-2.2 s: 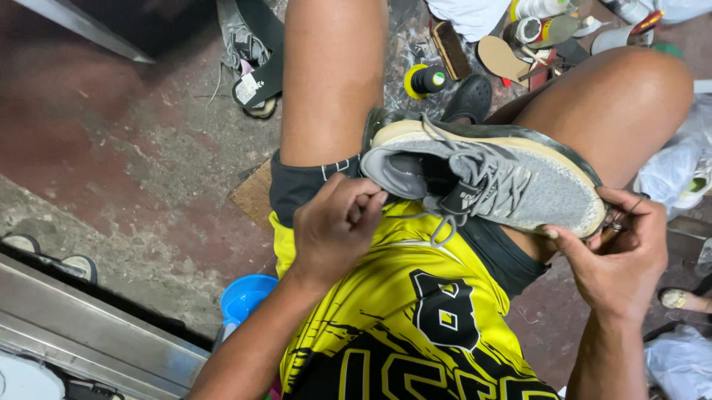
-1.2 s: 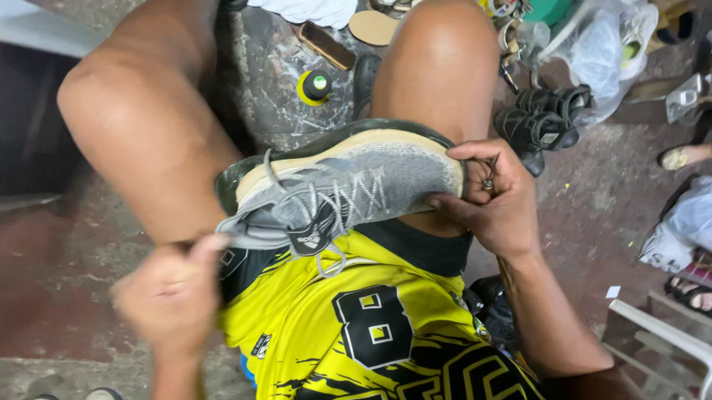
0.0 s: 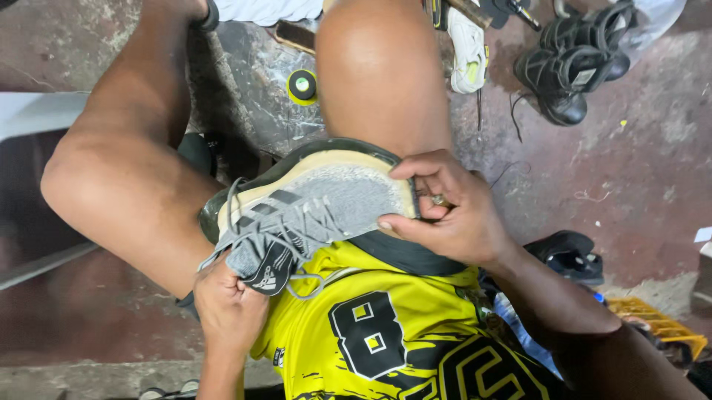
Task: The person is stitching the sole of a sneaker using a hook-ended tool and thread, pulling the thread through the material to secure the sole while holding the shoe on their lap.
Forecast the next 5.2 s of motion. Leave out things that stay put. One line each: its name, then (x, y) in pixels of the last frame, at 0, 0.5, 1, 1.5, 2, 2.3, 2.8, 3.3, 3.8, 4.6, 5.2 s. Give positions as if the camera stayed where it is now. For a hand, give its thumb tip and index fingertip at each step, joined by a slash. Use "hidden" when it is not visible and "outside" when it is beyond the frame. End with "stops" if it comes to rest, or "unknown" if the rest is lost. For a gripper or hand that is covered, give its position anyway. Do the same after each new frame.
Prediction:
gray Adidas sneaker: (311, 211) (304, 220) (309, 220) (302, 220) (298, 220) (300, 218) (306, 221) (349, 220) (367, 247) (325, 264) (326, 227)
wooden-handled hook awl: (439, 201) (466, 215) (488, 198) (518, 175) (499, 185) (487, 192) (467, 203) (503, 194) (466, 219) (398, 264) (434, 226)
black stitching thread: (443, 186) (426, 205) (435, 202) (446, 198) (426, 161) (450, 152) (462, 140) (444, 191) (437, 210) (438, 196) (437, 186)
left hand: (272, 262)/(263, 261) (268, 263)/(264, 246) (257, 262)/(257, 248) (248, 275)/(259, 258) (272, 277)/(267, 260) (252, 280)/(248, 274) (260, 276)/(261, 260) (293, 265)/(237, 220) (419, 283)/(410, 224) (375, 307)/(366, 228) (416, 259)/(382, 206)
right hand: (385, 225)/(397, 174) (432, 261)/(419, 154) (402, 251)/(409, 188) (490, 182)/(481, 189) (374, 220)/(404, 226) (398, 202)/(416, 209) (450, 163)/(445, 181) (483, 155)/(476, 170) (483, 218)/(455, 203) (409, 262)/(373, 245) (445, 233)/(415, 211)

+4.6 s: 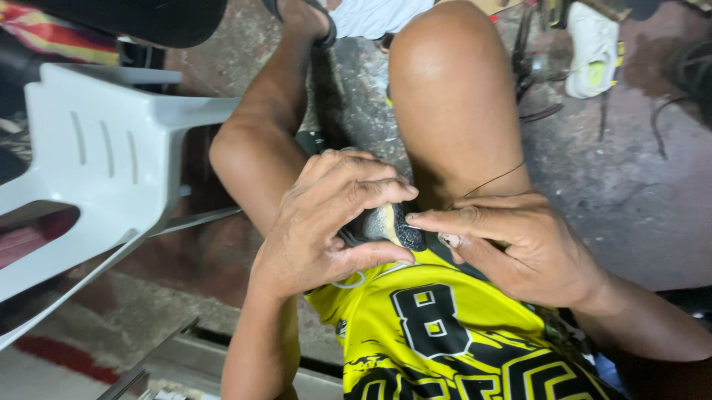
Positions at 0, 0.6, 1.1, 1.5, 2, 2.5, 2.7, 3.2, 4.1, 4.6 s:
gray Adidas sneaker: (373, 222) (382, 195) (381, 192) (372, 190) (363, 188) (367, 198) (356, 209) (397, 198) (387, 199) (371, 216)
wooden-handled hook awl: (436, 230) (483, 210) (477, 202) (476, 198) (477, 202) (477, 206) (521, 193) (546, 205) stops
black stitching thread: (494, 179) (499, 177) (513, 186) stops
left hand: (409, 264)/(406, 189) (458, 232)/(429, 178) (456, 222)/(441, 180) (457, 218)/(445, 168) (460, 208)/(446, 158) (425, 222)/(399, 169) (263, 202)/(248, 191) (308, 260)/(294, 249) (339, 261)/(341, 251) (323, 300)/(324, 300)
right hand: (455, 238)/(420, 215) (501, 220)/(471, 194) (525, 219)/(489, 193) (515, 204)/(491, 187) (510, 196)/(485, 184) (478, 199)/(483, 181) (493, 212)/(498, 153) (332, 257)/(319, 216) (382, 240)/(372, 233) (377, 244)/(370, 235)

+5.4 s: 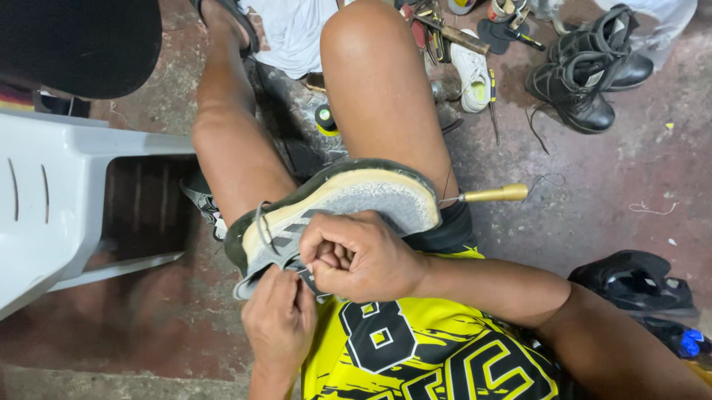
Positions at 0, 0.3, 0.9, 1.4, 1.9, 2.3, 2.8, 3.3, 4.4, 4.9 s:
gray Adidas sneaker: (334, 213) (325, 213) (313, 220) (335, 235) (330, 237) (331, 238) (329, 228) (328, 222) (329, 221) (319, 215)
wooden-handled hook awl: (493, 194) (493, 194) (493, 194) (452, 197) (421, 202) (404, 196) (400, 183) (431, 189) (422, 182) hidden
black stitching thread: (447, 183) (447, 183) (447, 183) hidden hidden hidden hidden hidden hidden (442, 204)
left hand: (305, 278)/(299, 273) (309, 278)/(300, 283) (318, 273)/(317, 250) (314, 282)/(318, 243) (315, 284)/(320, 250) (314, 288)/(319, 259) (304, 284)/(307, 265) (300, 283)/(304, 262) (303, 271)/(303, 248) (241, 256)/(250, 239)
right hand: (316, 270)/(316, 260) (316, 263)/(315, 259) (312, 264)/(310, 259) (465, 210)/(463, 181) (442, 220)/(454, 217) (425, 214)/(422, 203) (423, 204)/(421, 193) (451, 213)/(447, 188) (424, 203)/(465, 193) (459, 204)/(494, 199)

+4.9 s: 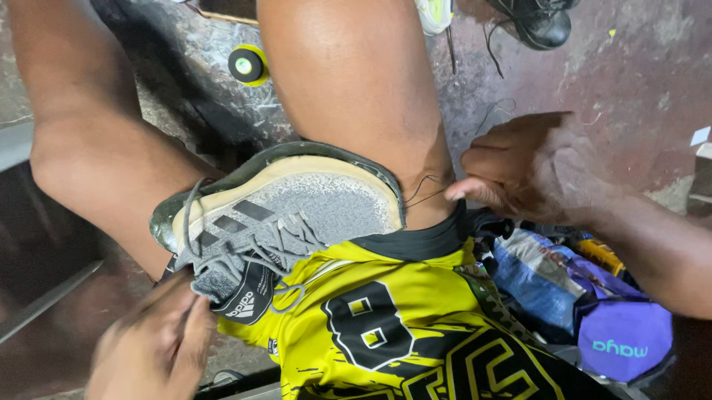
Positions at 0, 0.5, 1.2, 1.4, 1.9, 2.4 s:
gray Adidas sneaker: (284, 220) (284, 220) (272, 208) (272, 208) (271, 206) (265, 215)
wooden-handled hook awl: hidden hidden (496, 201) (525, 188) (471, 188) (663, 41)
black stitching thread: (426, 191) (449, 183) (423, 210) (414, 197) (423, 222) (434, 180)
left hand: (205, 303)/(209, 278) (415, 223)/(437, 186) (398, 204)/(409, 160) (406, 208)/(426, 152) (448, 244)/(425, 123) (447, 253)/(416, 117)
right hand: (449, 196)/(483, 179) (448, 220)/(490, 191) (445, 224)/(442, 221) (476, 212)/(473, 209) (429, 179)/(431, 168) (565, 69)/(569, 35)

